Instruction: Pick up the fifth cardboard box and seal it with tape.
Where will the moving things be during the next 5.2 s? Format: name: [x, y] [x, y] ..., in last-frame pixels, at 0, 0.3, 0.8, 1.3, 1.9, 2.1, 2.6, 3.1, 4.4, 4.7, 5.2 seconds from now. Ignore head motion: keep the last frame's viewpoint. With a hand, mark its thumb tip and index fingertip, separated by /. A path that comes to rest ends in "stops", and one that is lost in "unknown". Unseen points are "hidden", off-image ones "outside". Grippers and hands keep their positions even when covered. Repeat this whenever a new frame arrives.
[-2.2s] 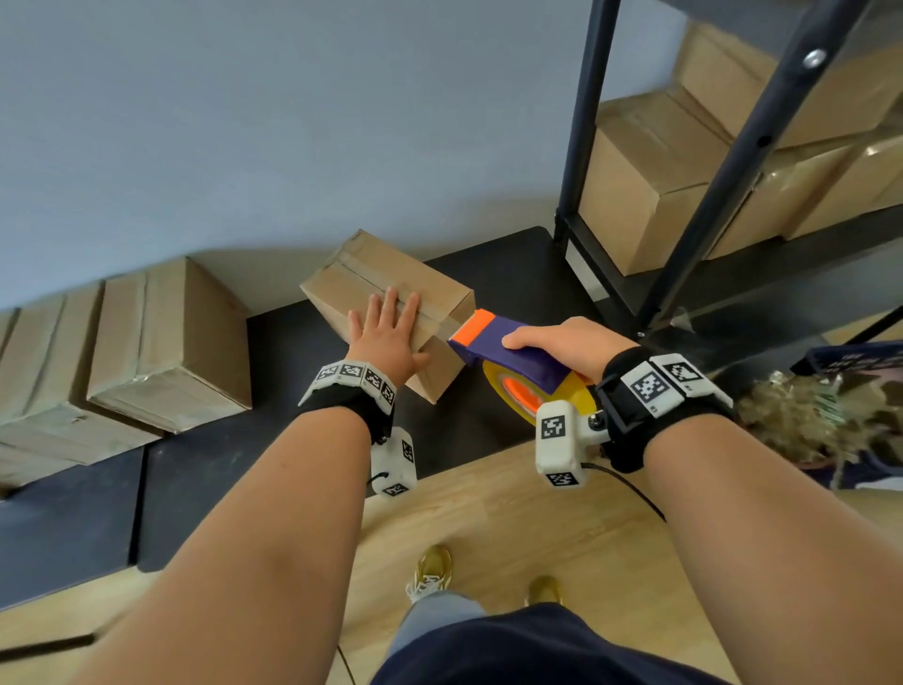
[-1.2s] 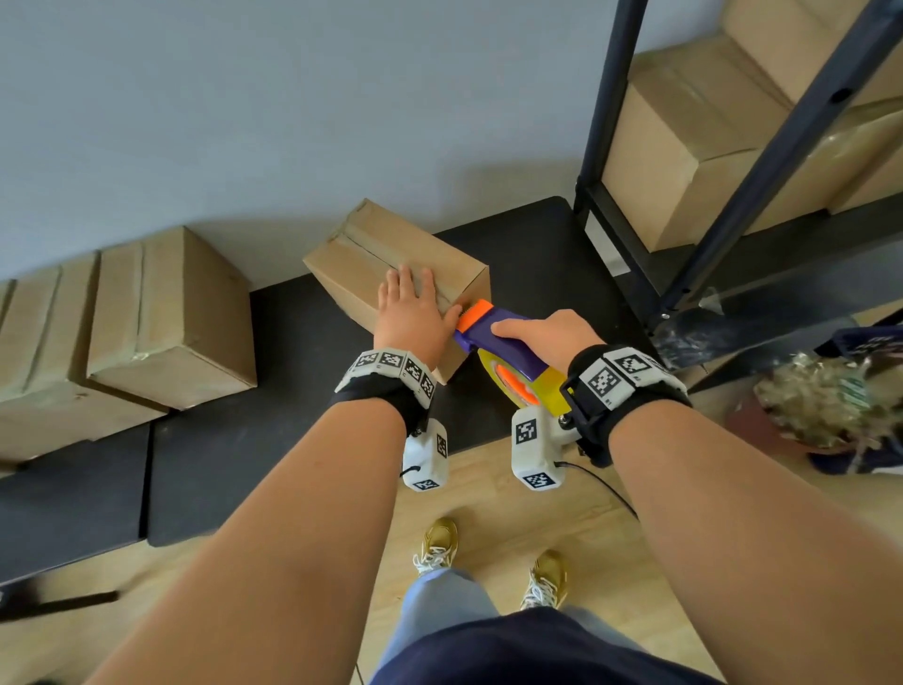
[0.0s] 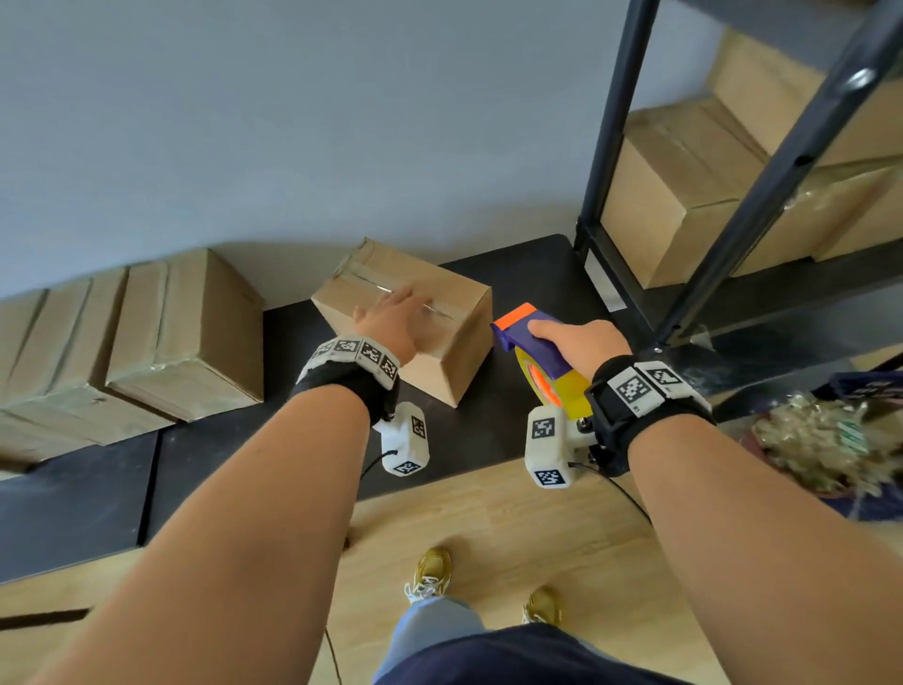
small cardboard box: [405, 316] [398, 329] [422, 326] [427, 336] [427, 336] [427, 336] [427, 336] [427, 336] [410, 312] [411, 321] [416, 320]
purple and orange tape dispenser: [540, 356] [547, 342] [561, 313] [554, 312] [553, 327] [561, 326] [564, 296] [510, 264] [513, 283] [538, 306] [579, 352]
left hand: [401, 340]/[430, 294] [433, 358]/[429, 302] [456, 303]/[440, 281] [473, 244]/[480, 270] [466, 294]/[480, 291] [477, 268]/[478, 273] [442, 222]/[444, 221] [441, 229]/[446, 230] [463, 274]/[467, 264] [460, 274]/[461, 256] [489, 280]/[463, 255]
right hand: [531, 323]/[560, 342] [537, 303]/[568, 323] [552, 277]/[565, 316] [538, 273]/[553, 309] [536, 282]/[554, 317] [544, 280]/[562, 313] [547, 260]/[579, 289] [509, 247]/[541, 263] [510, 262]/[543, 283] [532, 286]/[562, 308] [564, 323]/[593, 350]

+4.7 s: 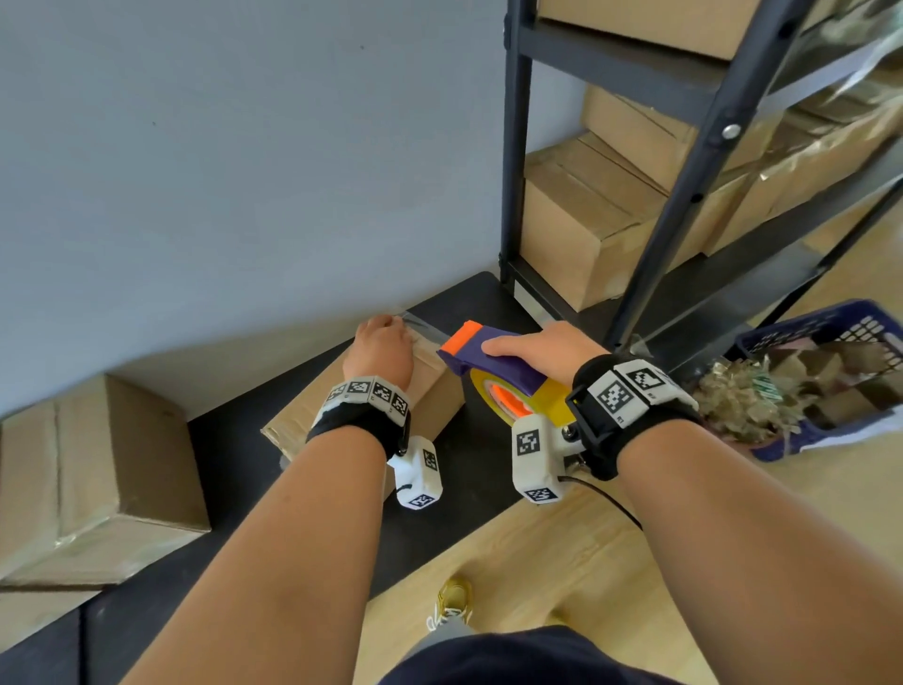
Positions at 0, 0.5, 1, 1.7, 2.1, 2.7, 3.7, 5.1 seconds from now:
small cardboard box: [367, 407] [372, 406] [373, 409] [366, 398] [372, 399] [372, 397] [404, 389] [361, 396]
purple and orange tape dispenser: [499, 373] [551, 408] [525, 411] [510, 405] [534, 398] [531, 397] [512, 429] [512, 429]
left hand: [403, 340]/[399, 320] [434, 340]/[401, 319] [444, 352]/[394, 316] [446, 352]/[395, 318] [462, 361]/[396, 319] [461, 359]/[402, 317] [395, 449]/[434, 382] [336, 433]/[351, 408]
right hand: [483, 345]/[515, 356] [522, 374]/[554, 390] [501, 378]/[533, 384] [491, 368]/[497, 393] [516, 376]/[543, 388] [494, 423]/[523, 424] [492, 370]/[481, 336] [436, 408]/[435, 402]

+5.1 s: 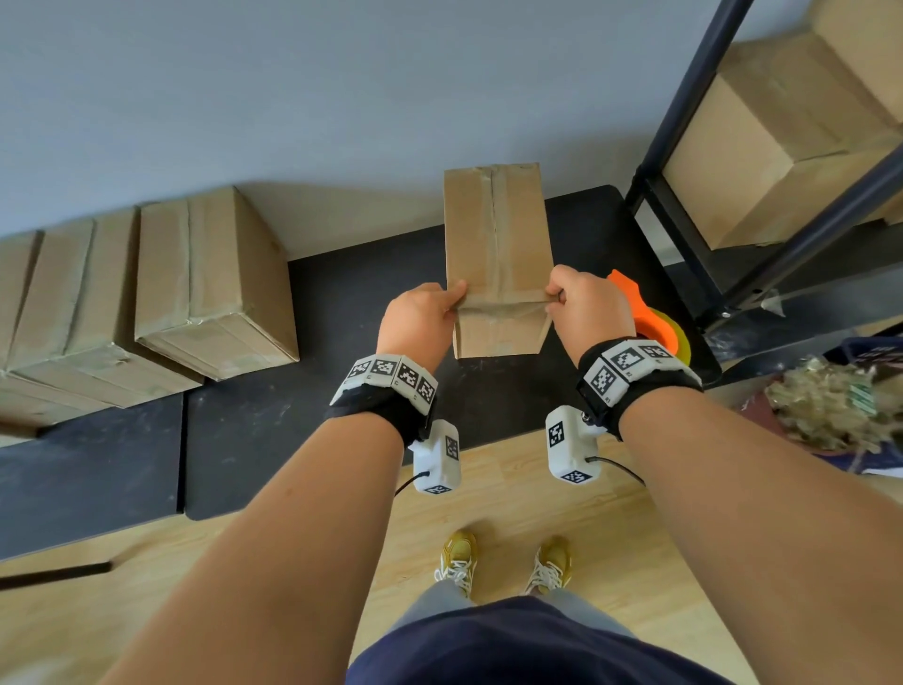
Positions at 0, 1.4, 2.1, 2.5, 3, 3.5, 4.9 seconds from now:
small cardboard box: [498, 258] [496, 260] [496, 258] [497, 258] [491, 268] [485, 266] [447, 292]
purple and orange tape dispenser: [650, 323] [650, 323] [650, 323] [650, 323] [650, 323] [650, 333] [628, 312]
left hand: [447, 298]/[464, 279] [453, 319]/[457, 289] [473, 315]/[458, 282] [474, 303]/[457, 285] [417, 319]/[432, 282] [517, 309]/[514, 260] [506, 299]/[509, 275]
right hand: [553, 299]/[554, 294] [561, 309]/[551, 299] [512, 308]/[541, 291] [558, 300]/[552, 300] [550, 323]/[530, 312] [630, 335]/[626, 324] [627, 267]/[637, 297]

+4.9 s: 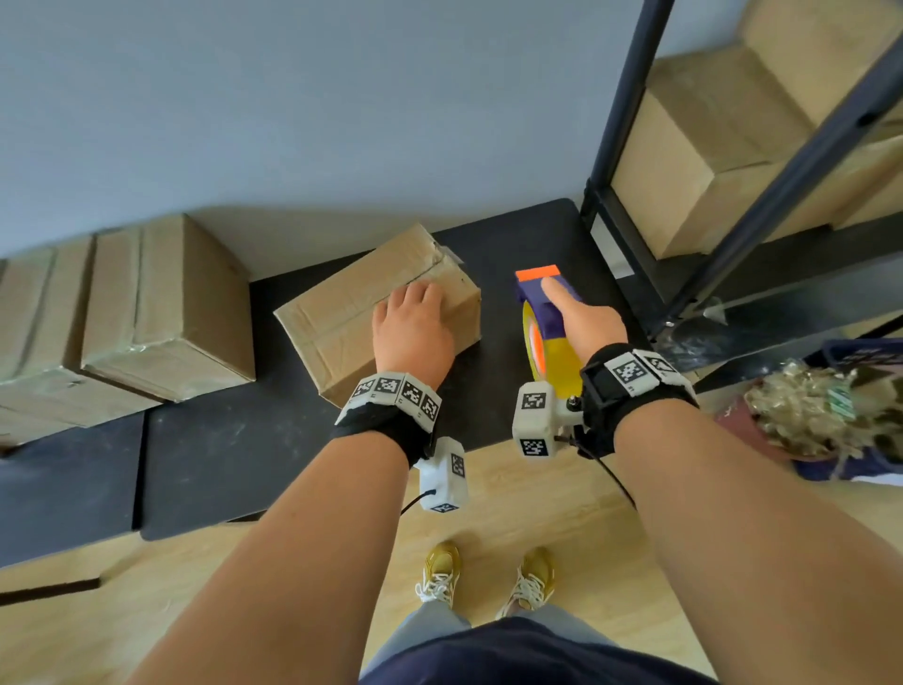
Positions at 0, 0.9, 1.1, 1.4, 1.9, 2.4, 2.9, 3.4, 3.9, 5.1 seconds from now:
small cardboard box: [378, 311] [376, 311] [373, 306] [370, 300] [370, 301] [368, 302] [368, 302] [372, 304] [372, 312] [377, 331]
purple and orange tape dispenser: [547, 328] [543, 326] [528, 325] [526, 323] [507, 335] [495, 334] [495, 334] [495, 334] [530, 333] [544, 294]
left hand: [437, 316]/[441, 293] [434, 316]/[419, 257] [424, 296]/[415, 257] [412, 246]/[388, 221] [419, 252]/[401, 231] [425, 254]/[401, 231] [444, 258]/[405, 232] [444, 255]/[402, 228] [436, 264]/[423, 245] [456, 233]/[469, 247]
right hand: [551, 283]/[571, 310] [536, 317]/[554, 338] [513, 330]/[535, 339] [497, 340]/[525, 343] [506, 309]/[517, 320] [465, 281]/[473, 271] [448, 279]/[448, 275] [498, 290]/[488, 280] [487, 366]/[520, 355] [527, 255]/[540, 289]

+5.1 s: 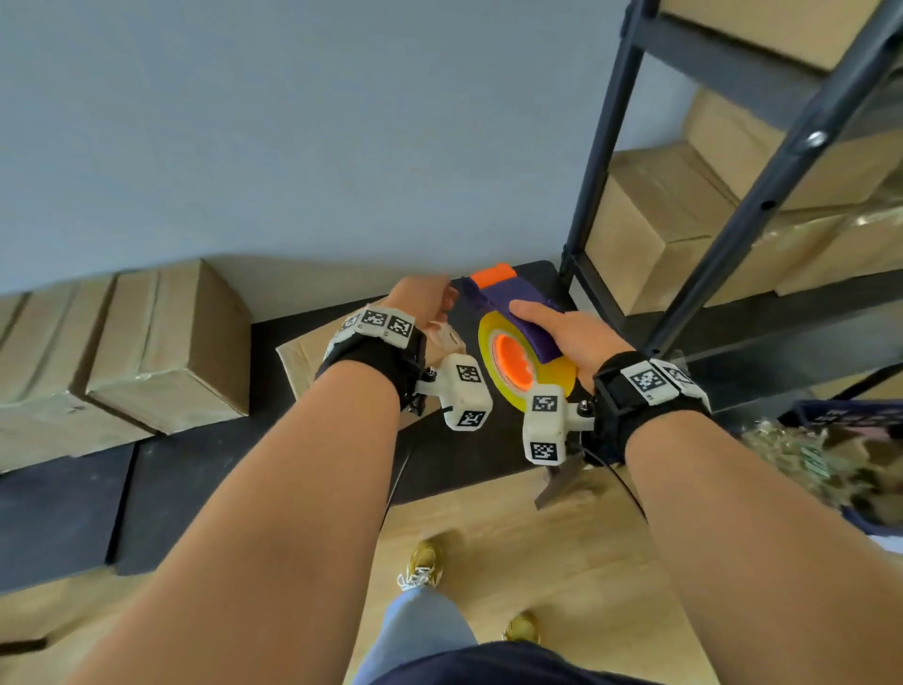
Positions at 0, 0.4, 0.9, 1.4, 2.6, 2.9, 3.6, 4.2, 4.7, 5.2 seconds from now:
small cardboard box: [370, 367] [370, 367] [370, 367] [370, 367] [358, 347] [356, 347] [365, 354] [368, 350] [373, 353] [383, 366]
purple and orange tape dispenser: [518, 336] [499, 325] [465, 319] [474, 323] [465, 336] [463, 335] [489, 377] [496, 402] [505, 404] [526, 423]
left hand: [445, 284]/[455, 295] [447, 257]/[455, 282] [419, 265]/[412, 268] [410, 242]/[401, 255] [413, 278]/[409, 274] [419, 302]/[424, 292] [411, 326]/[432, 304] [445, 319]/[420, 286] [451, 333]/[435, 298] [452, 334]/[433, 302]
right hand: [503, 303]/[517, 335] [483, 298]/[498, 325] [452, 281]/[473, 316] [467, 286]/[496, 310] [456, 307]/[491, 319] [457, 304]/[488, 319] [481, 347]/[511, 366] [485, 378]/[513, 397] [490, 378]/[516, 401] [510, 398]/[530, 418]

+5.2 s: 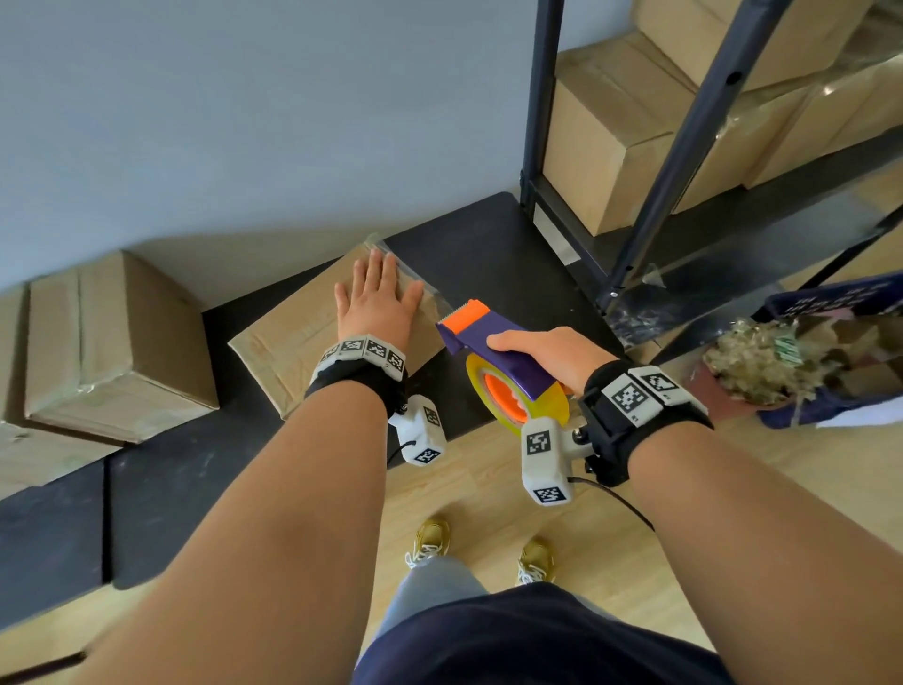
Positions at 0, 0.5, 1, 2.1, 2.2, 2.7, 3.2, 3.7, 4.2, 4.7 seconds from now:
small cardboard box: [339, 332] [332, 328] [335, 327] [332, 321] [332, 311] [353, 273] [356, 278] stops
purple and orange tape dispenser: [504, 364] [475, 347] [501, 364] [505, 331] [492, 332] [475, 364] stops
left hand: [414, 285]/[388, 253] [415, 285]/[386, 254] [429, 287]/[386, 254] [427, 307]/[389, 267] [424, 311]/[393, 260] [345, 350]/[369, 283] [329, 336]/[338, 312] [330, 322]/[328, 305] [334, 336]/[332, 304] [345, 318]/[336, 315]
right hand: [484, 342]/[509, 359] [461, 321]/[491, 327] [485, 332]/[510, 348] [470, 346]/[483, 323] [493, 316]/[505, 311] [452, 274]/[431, 256] [444, 282]/[423, 271] [442, 299]/[425, 293] [441, 298]/[426, 295] [417, 301]/[432, 301]

